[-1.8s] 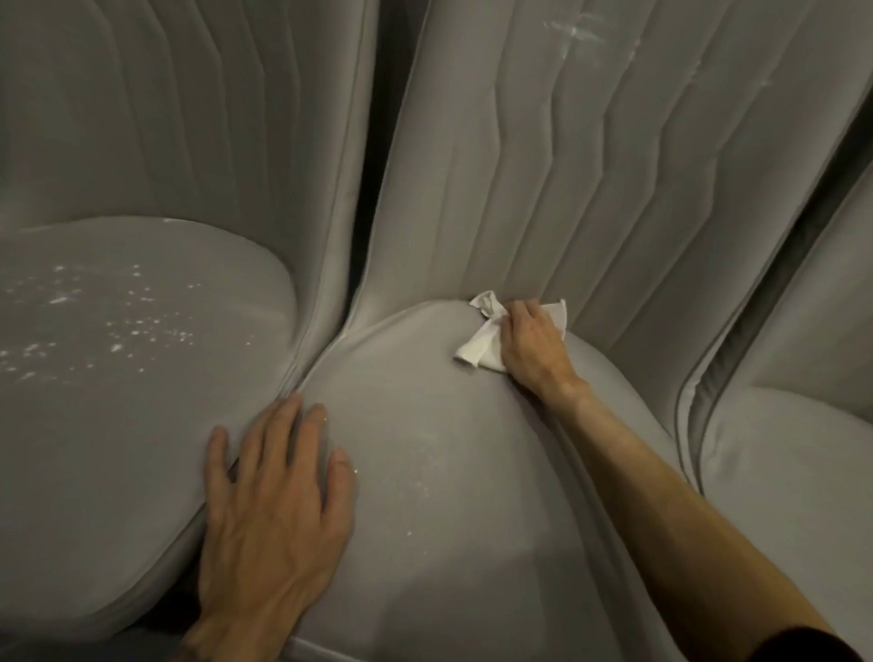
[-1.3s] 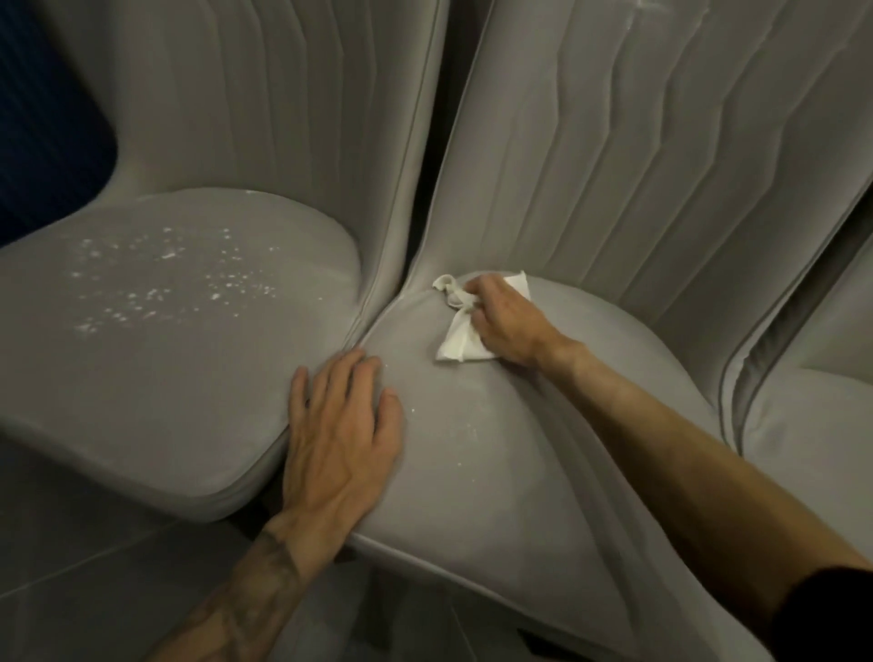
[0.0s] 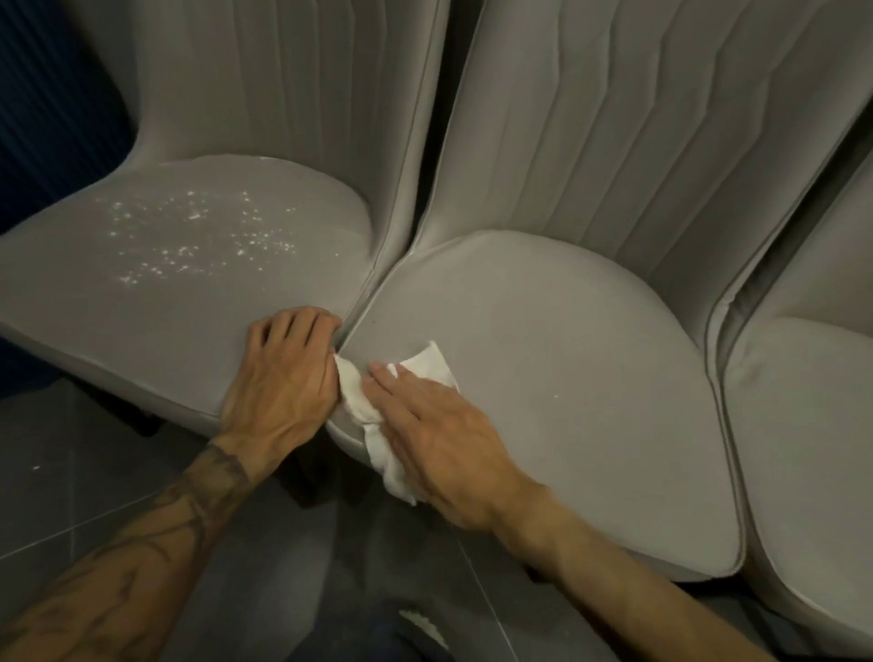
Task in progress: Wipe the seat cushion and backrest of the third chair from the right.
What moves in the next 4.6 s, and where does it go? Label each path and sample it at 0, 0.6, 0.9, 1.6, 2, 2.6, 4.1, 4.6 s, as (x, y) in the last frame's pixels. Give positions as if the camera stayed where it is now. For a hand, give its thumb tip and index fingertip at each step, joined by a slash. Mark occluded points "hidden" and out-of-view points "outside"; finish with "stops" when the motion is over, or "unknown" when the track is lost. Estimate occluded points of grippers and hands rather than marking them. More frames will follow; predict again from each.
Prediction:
white cleaning cloth: (393, 407) (403, 414) (623, 444) (716, 145) (691, 107) (781, 2) (707, 67) (648, 167)
left hand: (328, 360)/(328, 336) (327, 355)/(329, 333) (328, 356)/(329, 338) (485, 189)/(474, 149) (517, 66)/outside (522, 31)/outside (518, 23)/outside (518, 25)/outside
right hand: (387, 441)/(372, 376) (401, 433)/(394, 362) (633, 432)/(624, 387) (744, 142)/(776, 109) (703, 107)/(744, 60) outside (705, 73)/outside (651, 174)/(675, 122)

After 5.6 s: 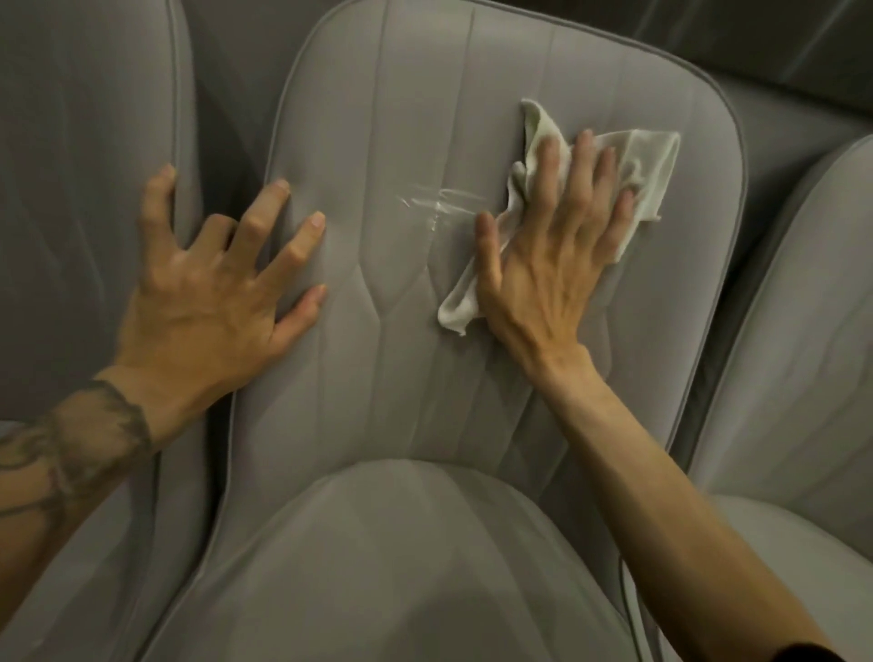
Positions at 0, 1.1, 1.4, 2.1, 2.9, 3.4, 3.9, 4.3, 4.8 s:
white cleaning cloth: (566, 202) (555, 130) (459, 246) (451, 155) (483, 272) (447, 147) (394, 146) (399, 134) (408, 262)
left hand: (306, 274)/(290, 203) (306, 274)/(290, 203) (307, 273)/(290, 202) (304, 273)/(290, 205) (287, 267)/(287, 203) (286, 266)/(287, 201) (278, 263)/(274, 202) (273, 260)/(260, 198) (289, 266)/(267, 208)
right hand: (496, 209)/(560, 152) (509, 114)/(555, 56) (414, 254)/(427, 191) (400, 147)/(437, 78) (453, 271)/(473, 213) (403, 134)/(434, 67) (341, 145)/(359, 73) (363, 117)/(373, 42) (386, 269)/(386, 205)

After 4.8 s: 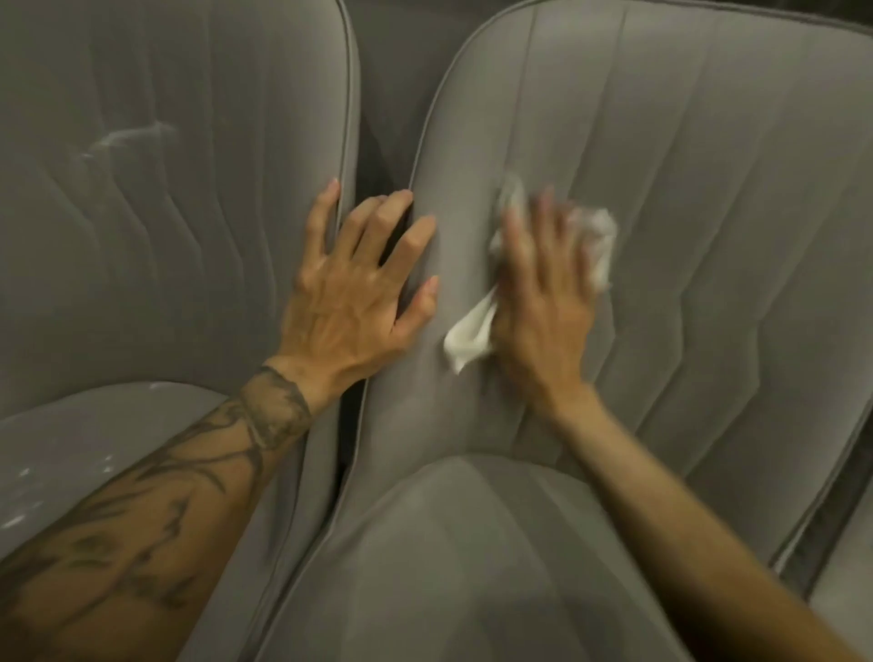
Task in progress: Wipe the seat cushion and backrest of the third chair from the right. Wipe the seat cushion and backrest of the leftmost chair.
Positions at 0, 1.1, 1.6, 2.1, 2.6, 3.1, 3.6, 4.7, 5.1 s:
white cleaning cloth: (535, 266) (437, 477) (197, 610) outside (89, 652) (172, 535) (213, 489) outside outside
left hand: (427, 268)/(410, 215) (389, 380)/(400, 314) outside outside outside outside outside outside outside
right hand: (510, 272)/(520, 210) (425, 489)/(412, 434) (143, 620)/(176, 514) outside/(141, 586) outside/(82, 563) (142, 531)/(170, 468) (193, 479)/(230, 429) outside outside/(75, 584)

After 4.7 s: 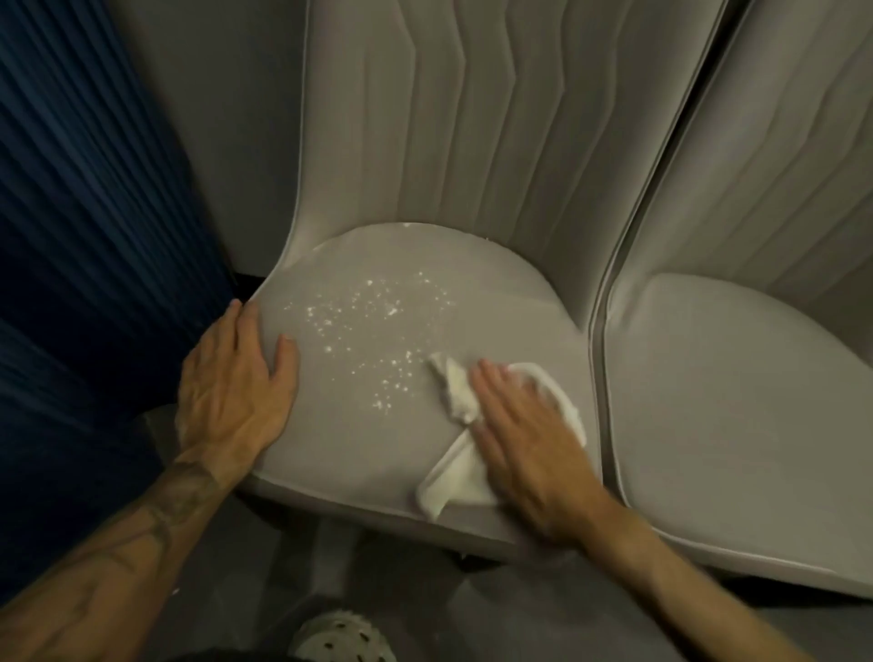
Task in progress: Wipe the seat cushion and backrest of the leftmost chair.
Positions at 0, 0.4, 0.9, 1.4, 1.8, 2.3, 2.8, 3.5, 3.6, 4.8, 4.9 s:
white cleaning cloth: (496, 429) (499, 388) (504, 306) (490, 271) (481, 271) (426, 268) (385, 346) (465, 400) (367, 428) (361, 280) (355, 270)
left hand: (289, 335)/(252, 304) (283, 335)/(249, 302) (283, 336)/(250, 304) (284, 334)/(251, 302) (281, 330)/(252, 300) (282, 336)/(252, 304) (277, 334)/(251, 307) (275, 337)/(250, 305) (276, 339)/(252, 306) (230, 345)/(215, 310) (228, 343)/(214, 308)
right hand: (484, 424)/(479, 367) (482, 384)/(480, 339) (489, 297)/(489, 264) (477, 260)/(486, 235) (470, 261)/(479, 235) (407, 264)/(412, 236) (372, 343)/(360, 304) (455, 397)/(460, 346) (345, 431)/(347, 374) (352, 277)/(358, 241) (339, 267)/(352, 229)

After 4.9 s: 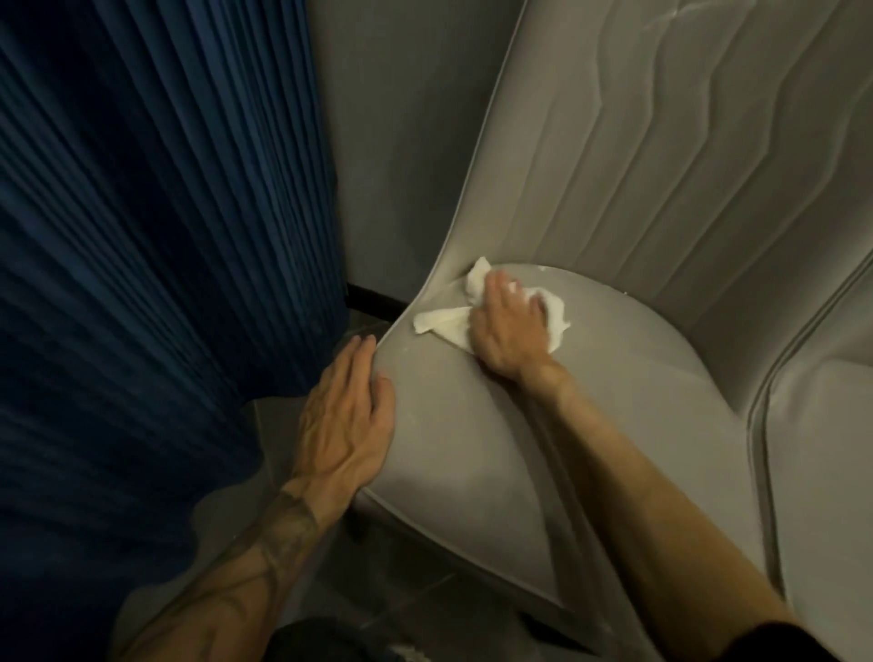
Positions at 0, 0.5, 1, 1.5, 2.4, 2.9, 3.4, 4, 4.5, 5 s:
white cleaning cloth: (494, 311) (440, 377) (451, 424) (476, 366) (636, 337) (597, 298) (594, 296) (616, 307) (505, 283) (594, 278)
left hand: (379, 371)/(365, 332) (388, 374)/(378, 329) (380, 387)/(382, 357) (391, 386)/(377, 338) (447, 329)/(431, 282) (463, 301)/(446, 260) (460, 307)/(445, 263) (459, 305)/(443, 266) (461, 297)/(447, 263) (462, 297)/(446, 257)
right hand: (481, 307)/(497, 270) (379, 399)/(368, 349) (433, 445)/(417, 387) (462, 364)/(454, 321) (619, 330)/(632, 311) (592, 297)/(592, 282) (581, 292)/(587, 289) (595, 294)/(602, 286) (489, 282)/(488, 269) (598, 269)/(589, 256)

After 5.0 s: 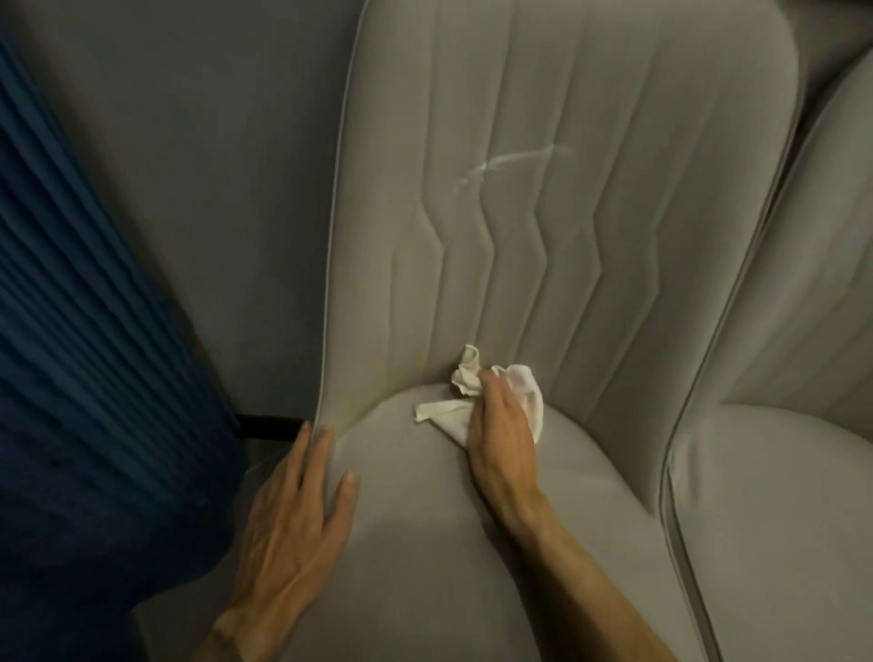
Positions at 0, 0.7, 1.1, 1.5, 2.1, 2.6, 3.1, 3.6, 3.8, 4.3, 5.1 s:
white cleaning cloth: (486, 401) (685, 79) (615, 220) (594, 261) (585, 305) (557, 357) (554, 269) (525, 231) (575, 82) (569, 93) (486, 333)
left hand: (349, 478)/(324, 423) (380, 168)/(338, 95) (382, 171)/(357, 95) (376, 170)/(364, 98) stops
right hand: (487, 394)/(475, 377) (653, 83)/(715, 2) (600, 231)/(624, 171) (573, 271)/(595, 214) (571, 316)/(576, 263) (545, 366)/(561, 319) (537, 274)/(555, 222) (506, 245)/(510, 187) (554, 86)/(576, 11) (550, 106)/(568, 35) (477, 342)/(474, 294)

